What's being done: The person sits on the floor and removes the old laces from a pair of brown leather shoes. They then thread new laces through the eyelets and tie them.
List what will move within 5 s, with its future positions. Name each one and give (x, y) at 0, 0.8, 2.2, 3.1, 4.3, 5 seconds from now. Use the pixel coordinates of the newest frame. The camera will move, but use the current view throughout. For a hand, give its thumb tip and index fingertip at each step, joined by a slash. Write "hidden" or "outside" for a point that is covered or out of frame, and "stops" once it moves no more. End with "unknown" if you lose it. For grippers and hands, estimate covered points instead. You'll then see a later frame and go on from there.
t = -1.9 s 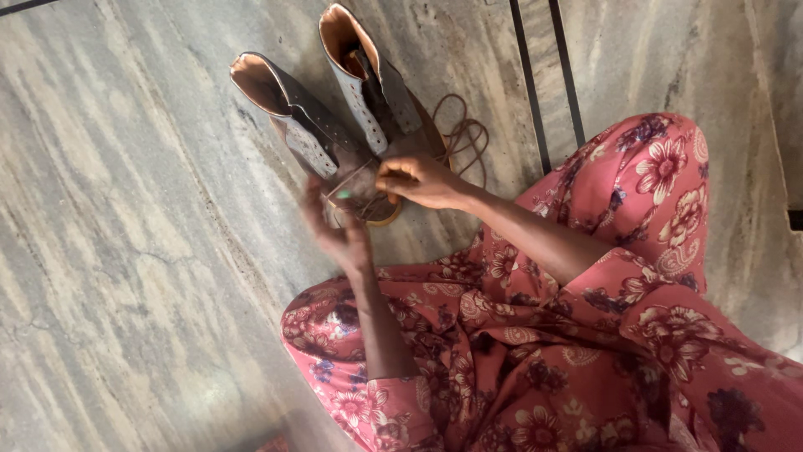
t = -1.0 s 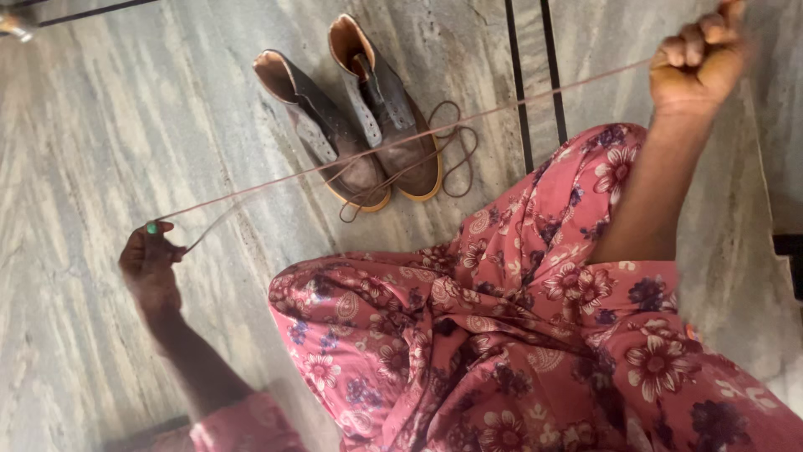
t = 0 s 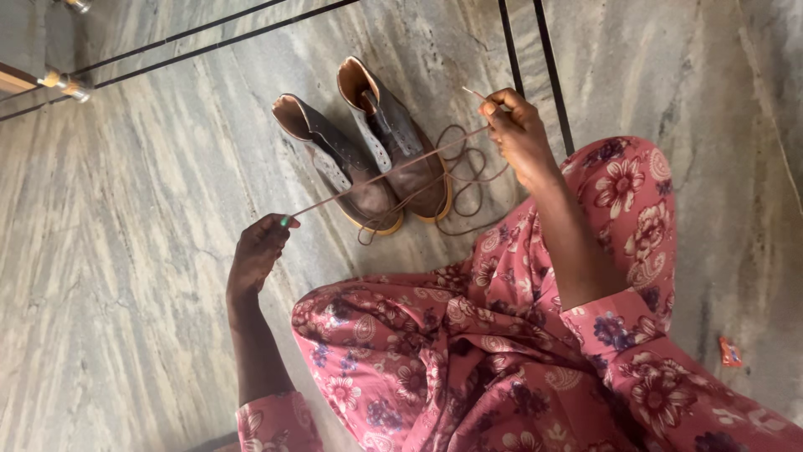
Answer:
brown shoelace: (399, 168) (381, 268) (407, 275) (412, 217) (443, 196) (428, 141)
brown leather ankle boot: (397, 138) (397, 138) (397, 138) (397, 138) (390, 153) (387, 151)
left hand: (286, 229)/(295, 228) (373, 290)/(372, 280) (383, 276)/(383, 271) (362, 256)/(361, 242) (415, 171)/(412, 170) (405, 184)/(404, 172)
right hand: (488, 108)/(485, 114) (384, 242)/(380, 240) (413, 269)/(410, 267) (428, 175)/(439, 165) (434, 166)/(426, 158) (444, 122)/(442, 122)

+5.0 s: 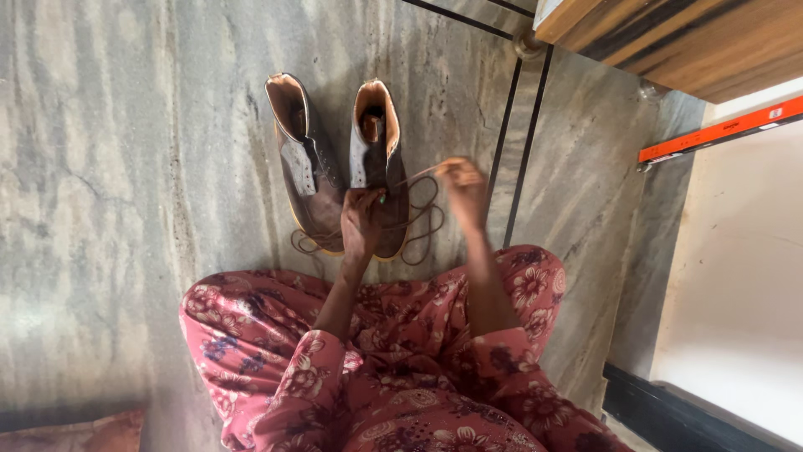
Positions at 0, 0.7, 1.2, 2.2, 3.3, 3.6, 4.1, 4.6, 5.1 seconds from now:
brown shoelace: (417, 177) (413, 213) (412, 215) (405, 216) (360, 253) (355, 252) stops
left hand: (373, 203)/(378, 191) (373, 204)/(351, 204) (373, 201)/(348, 199) (355, 203)/(346, 200) (347, 196)/(348, 193) (346, 196)/(345, 191) (345, 198)/(344, 192) (345, 197)/(345, 191) (347, 190)/(348, 188)
right hand: (440, 170)/(440, 169) (448, 181)/(446, 177) (444, 183)/(442, 178) (433, 184)/(432, 179) (365, 195)/(364, 187) (363, 199)/(362, 188) (368, 195)/(369, 187) (369, 194)/(368, 186) (366, 190)/(365, 181)

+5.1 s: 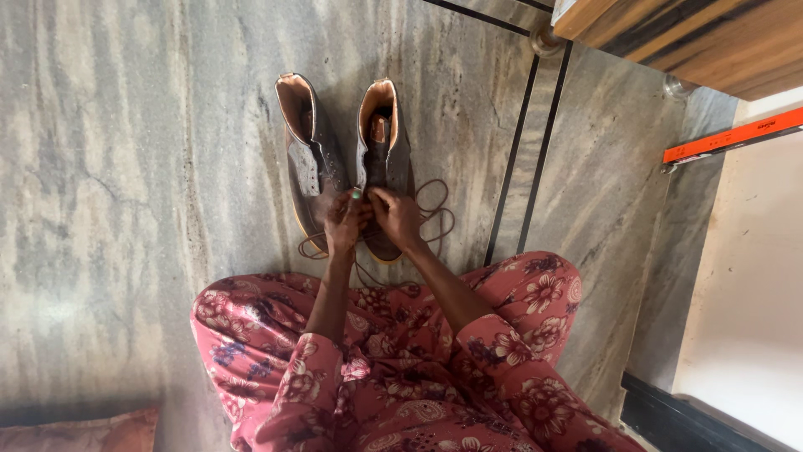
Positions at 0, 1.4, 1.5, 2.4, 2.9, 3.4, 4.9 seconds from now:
brown shoelace: (364, 251) (394, 298) (410, 333) (472, 328) (477, 307) (441, 367) (546, 343)
brown shoelace: (434, 212) (434, 212) (434, 212) (441, 240) (328, 283) (244, 325) (244, 325)
brown leather ankle boot: (383, 167) (392, 250) stops
left hand: (355, 195)/(356, 192) (409, 362)/(413, 352) (428, 410)/(435, 398) (436, 244)/(437, 224) (239, 304)/(238, 287) (343, 286)/(329, 272) (343, 262)/(324, 241)
right hand: (371, 193)/(371, 185) (425, 349)/(412, 330) (458, 389)/(442, 366) (603, 390)/(582, 365) (630, 343)/(615, 323) outside outside

